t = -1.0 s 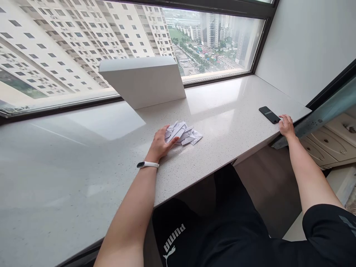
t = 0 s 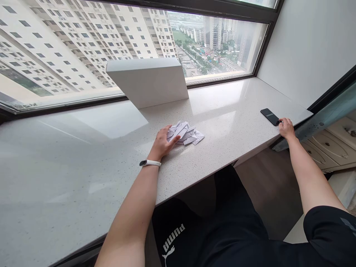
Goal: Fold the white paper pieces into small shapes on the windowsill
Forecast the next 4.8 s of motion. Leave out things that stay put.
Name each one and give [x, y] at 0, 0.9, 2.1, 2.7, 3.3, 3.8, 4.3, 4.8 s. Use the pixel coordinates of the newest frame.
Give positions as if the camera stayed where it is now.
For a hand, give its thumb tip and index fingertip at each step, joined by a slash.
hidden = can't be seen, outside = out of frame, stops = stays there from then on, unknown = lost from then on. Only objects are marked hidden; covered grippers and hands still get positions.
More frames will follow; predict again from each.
pile of folded white paper pieces: [184, 134] [185, 134] [183, 134] [182, 133] [180, 133] [180, 134] [182, 135] [177, 135]
left hand: [180, 134]/[173, 125] [180, 134]/[173, 125] [180, 133]/[173, 125] [186, 140]/[175, 127] [179, 138]/[170, 126] [174, 132]/[167, 123] [173, 132]/[173, 129] [165, 129]/[161, 126]
right hand: [277, 123]/[276, 120] [276, 122]/[274, 120] [247, 125]/[243, 118] [181, 133]/[183, 121] [179, 132]/[179, 122] [185, 124]/[183, 117] [184, 123]/[183, 115] [182, 147]/[178, 126]

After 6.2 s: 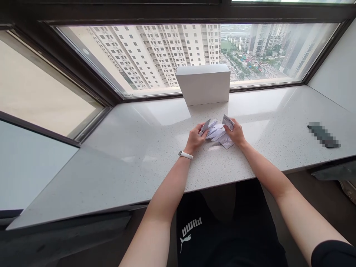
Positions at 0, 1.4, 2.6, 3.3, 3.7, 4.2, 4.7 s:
pile of folded white paper pieces: [216, 132] [212, 133] [205, 135] [213, 136] [218, 136] [198, 131] [159, 137]
left hand: [210, 130]/[207, 125] [215, 134]/[202, 121] [190, 119]/[189, 122] [210, 131]/[204, 124] [221, 135]/[213, 124] [211, 134]/[205, 127] [181, 133]/[173, 127]
right hand: [223, 125]/[222, 118] [221, 129]/[218, 129] [214, 143]/[211, 128] [218, 129]/[217, 122] [227, 121]/[222, 119] stops

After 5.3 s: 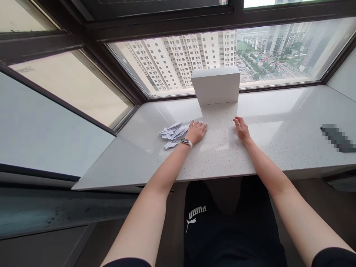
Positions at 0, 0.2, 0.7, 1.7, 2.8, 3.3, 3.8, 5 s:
pile of folded white paper pieces: [174, 134] [170, 133] [161, 131] [155, 136] [155, 136] [161, 132] [193, 126] [220, 139]
left hand: [205, 129]/[206, 126] [190, 129]/[191, 128] [177, 130]/[176, 131] [211, 132]/[212, 129] [173, 122]/[176, 123] [156, 128]/[154, 127] [200, 128]/[198, 123] [214, 124]/[215, 121]
right hand: [235, 119]/[233, 118] [235, 119]/[232, 118] [233, 119]/[231, 119] [232, 129]/[231, 126] [233, 128]/[231, 127] [233, 128]/[231, 127] [233, 127]/[231, 127] [227, 121]/[226, 118]

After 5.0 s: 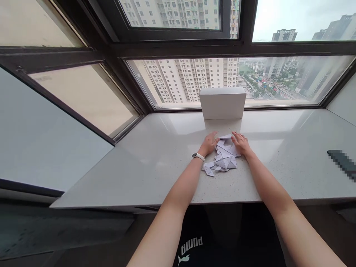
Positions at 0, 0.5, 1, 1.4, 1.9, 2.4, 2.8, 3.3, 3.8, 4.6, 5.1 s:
white paper plane with rounded wings: [225, 136] [224, 141] [223, 139] [224, 139] [217, 133] [224, 134] [216, 131] [206, 129] stops
left hand: [218, 139]/[219, 136] [219, 143]/[219, 145] [221, 142]/[220, 143] [224, 145]/[221, 146] [215, 137]/[213, 139] [226, 145]/[224, 142] [218, 137]/[216, 137] [209, 135]/[207, 135] stops
right hand: [231, 137]/[230, 134] [232, 136]/[229, 139] [227, 139]/[228, 139] [227, 138]/[229, 138] [227, 137]/[228, 139] [224, 139]/[224, 141] [227, 140]/[223, 139] [220, 157]/[219, 150] [222, 159]/[217, 146] [225, 149]/[225, 135] [223, 148]/[223, 141]

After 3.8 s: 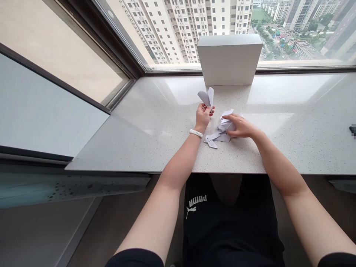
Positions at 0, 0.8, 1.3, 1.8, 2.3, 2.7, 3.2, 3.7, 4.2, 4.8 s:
narrow folded white paper piece: hidden hidden hidden [237, 117] [238, 103] [234, 109] stops
right hand: [225, 132]/[219, 118] [229, 122]/[229, 106] [227, 120]/[227, 113] [232, 118]/[235, 116] [240, 107]/[240, 106] [233, 116]/[229, 111] [228, 120]/[223, 119] [232, 119]/[229, 117] [239, 123]/[237, 116] [233, 124]/[235, 117]

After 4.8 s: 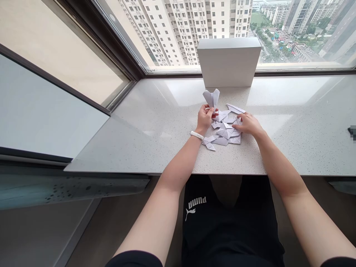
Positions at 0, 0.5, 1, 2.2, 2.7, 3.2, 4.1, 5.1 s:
white paper plane with rounded wings: [212, 99] [213, 99] [216, 100] [224, 103] [225, 104] [225, 104] [204, 100] [204, 100]
triangular folded white paper piece: [238, 122] [239, 117] [244, 106] [227, 104] [228, 105] [228, 105] [206, 98] [207, 98]
left hand: [215, 105]/[211, 107] [216, 106]/[212, 107] [218, 106]/[216, 109] [231, 114]/[226, 110] [230, 114]/[229, 112] [232, 116]/[229, 113] [213, 103]/[208, 106] [213, 103]/[208, 106]
right hand: [233, 125]/[234, 118] [235, 114]/[238, 115] [243, 100]/[243, 104] [228, 111]/[233, 110] [226, 113]/[232, 112] [228, 112]/[231, 112] [222, 134]/[222, 123] [227, 120]/[224, 119]

